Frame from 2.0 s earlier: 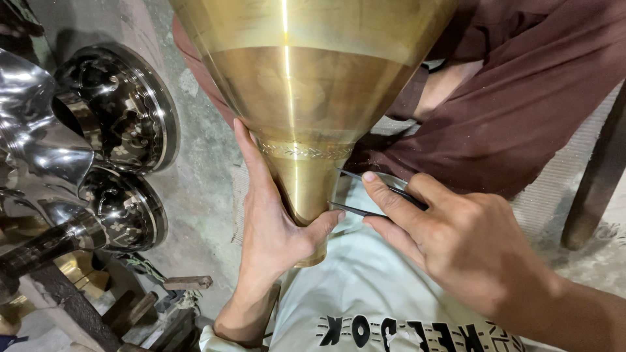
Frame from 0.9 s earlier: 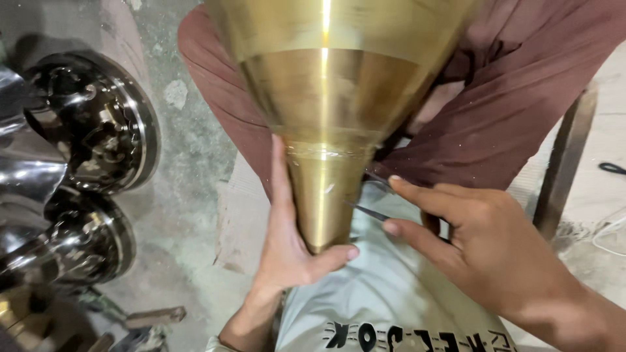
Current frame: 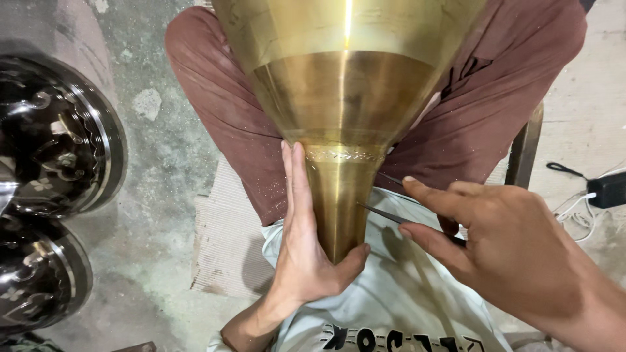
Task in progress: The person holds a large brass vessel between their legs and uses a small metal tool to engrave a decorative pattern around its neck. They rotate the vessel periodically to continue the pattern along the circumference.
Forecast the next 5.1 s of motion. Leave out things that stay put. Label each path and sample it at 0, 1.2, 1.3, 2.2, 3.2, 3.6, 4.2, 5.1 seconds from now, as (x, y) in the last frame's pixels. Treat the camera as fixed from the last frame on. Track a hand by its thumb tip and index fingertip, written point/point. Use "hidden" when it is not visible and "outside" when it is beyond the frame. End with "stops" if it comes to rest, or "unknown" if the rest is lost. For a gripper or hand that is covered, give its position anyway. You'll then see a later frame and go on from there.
large brass vessel: (344, 92) (339, 92) (339, 92) (334, 97) (335, 96) (330, 97) (333, 93) (346, 68)
dark metal two-pronged divider tool: (411, 208) (420, 206) (417, 205) (417, 197) (414, 180) (407, 177) (416, 177) outside
left hand: (364, 244)/(284, 148) (351, 248)/(278, 146) (354, 246)/(276, 146) (353, 246)/(264, 143) (359, 247)/(268, 140) (358, 250)/(264, 143) (358, 249)/(268, 139) (365, 243)/(282, 148)
right hand: (401, 232)/(407, 178) (407, 231)/(401, 178) (406, 229)/(396, 182) (415, 222)/(401, 176) (413, 207)/(399, 170) (414, 191)/(396, 170) (426, 177)/(400, 169) outside

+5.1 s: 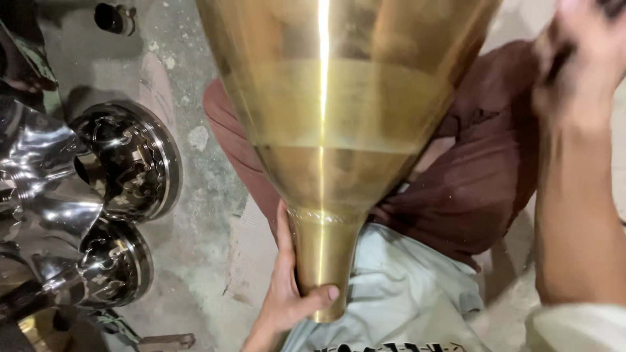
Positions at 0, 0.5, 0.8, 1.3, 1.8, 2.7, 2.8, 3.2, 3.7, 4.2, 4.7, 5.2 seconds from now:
large brass vessel: (337, 132) (362, 94) (363, 101) (354, 75) (359, 75) (319, 130) (320, 130) (319, 133) (318, 130) (324, 118) (319, 119) (324, 124)
dark metal two-pronged divider tool: (561, 59) hidden hidden hidden hidden (396, 258) (393, 258) (382, 261) (373, 258) (371, 241) (352, 244) (375, 244)
left hand: (339, 292)/(283, 197) (354, 282)/(289, 202) (350, 271)/(290, 210) (282, 274)/(332, 219) (292, 262)/(361, 246) (348, 238)/(243, 165) (347, 236)/(243, 165) (342, 236)/(244, 166) (327, 246)/(242, 175) (307, 251)/(308, 176) (309, 254)/(308, 175) (304, 256)/(308, 177)

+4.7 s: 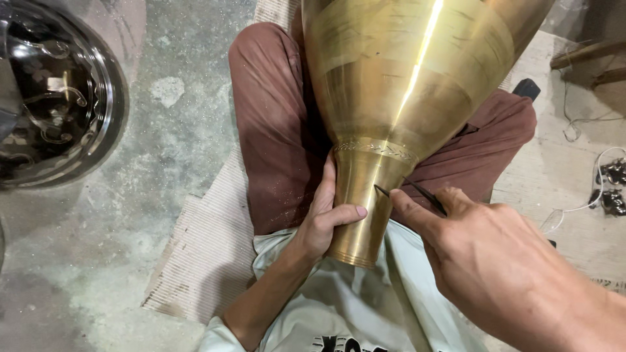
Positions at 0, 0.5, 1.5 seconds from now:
large brass vessel: (403, 78) (401, 86) (388, 102)
dark metal two-pronged divider tool: (416, 196) (422, 203) (422, 211)
left hand: (358, 211)/(343, 142) (353, 213)/(342, 144) (339, 220)/(334, 158)
right hand: (465, 247)/(401, 181) (449, 244)/(399, 198) (420, 235)/(413, 195)

